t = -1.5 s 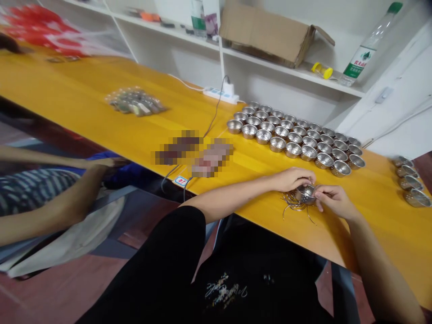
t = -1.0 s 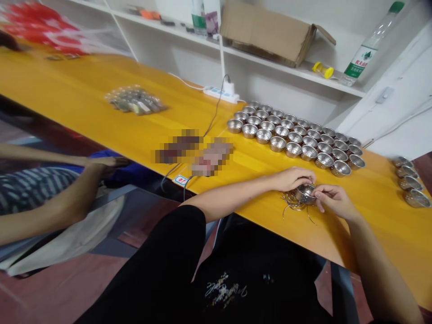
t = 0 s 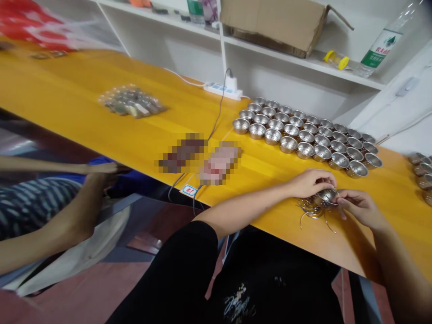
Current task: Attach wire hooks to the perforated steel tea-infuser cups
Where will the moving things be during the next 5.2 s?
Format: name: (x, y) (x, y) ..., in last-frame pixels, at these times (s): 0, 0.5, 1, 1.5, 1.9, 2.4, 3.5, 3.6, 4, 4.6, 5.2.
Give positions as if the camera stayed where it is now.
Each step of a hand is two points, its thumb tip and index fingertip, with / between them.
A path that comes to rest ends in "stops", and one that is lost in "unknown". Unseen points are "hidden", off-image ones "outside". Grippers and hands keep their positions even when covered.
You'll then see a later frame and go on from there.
left hand: (332, 187)/(333, 190) (334, 185)/(334, 189) (335, 186)/(335, 190) (334, 185)/(334, 189) (334, 186)/(335, 190) (334, 185)/(334, 190) (333, 185)/(336, 191) (332, 185)/(336, 190) (338, 206)/(345, 193) (339, 202)/(344, 191) (336, 201)/(345, 184)

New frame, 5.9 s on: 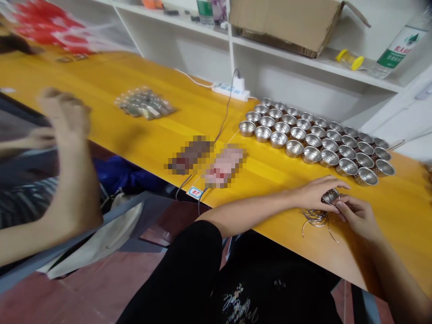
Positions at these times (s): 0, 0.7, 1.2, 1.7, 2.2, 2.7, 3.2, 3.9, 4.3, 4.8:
left hand: (341, 211)/(353, 192) (344, 213)/(361, 196) (341, 213)/(357, 192) (337, 208)/(355, 193) (340, 211)/(354, 196) stops

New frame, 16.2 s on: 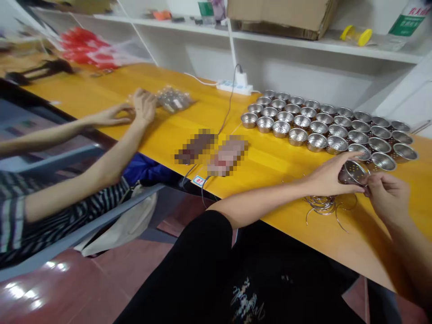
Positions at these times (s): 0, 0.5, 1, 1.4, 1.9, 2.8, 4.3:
perforated steel tea-infuser cup: (354, 174) (345, 172) stops
curved wire hook: (364, 177) (354, 178) stops
left hand: (364, 190)/(367, 154) (358, 192)/(353, 156) (359, 190)/(345, 163) (357, 192)/(341, 163) stops
right hand: (366, 176)/(362, 186) (358, 175)/(353, 182) (358, 175)/(354, 182) (359, 176)/(353, 183) stops

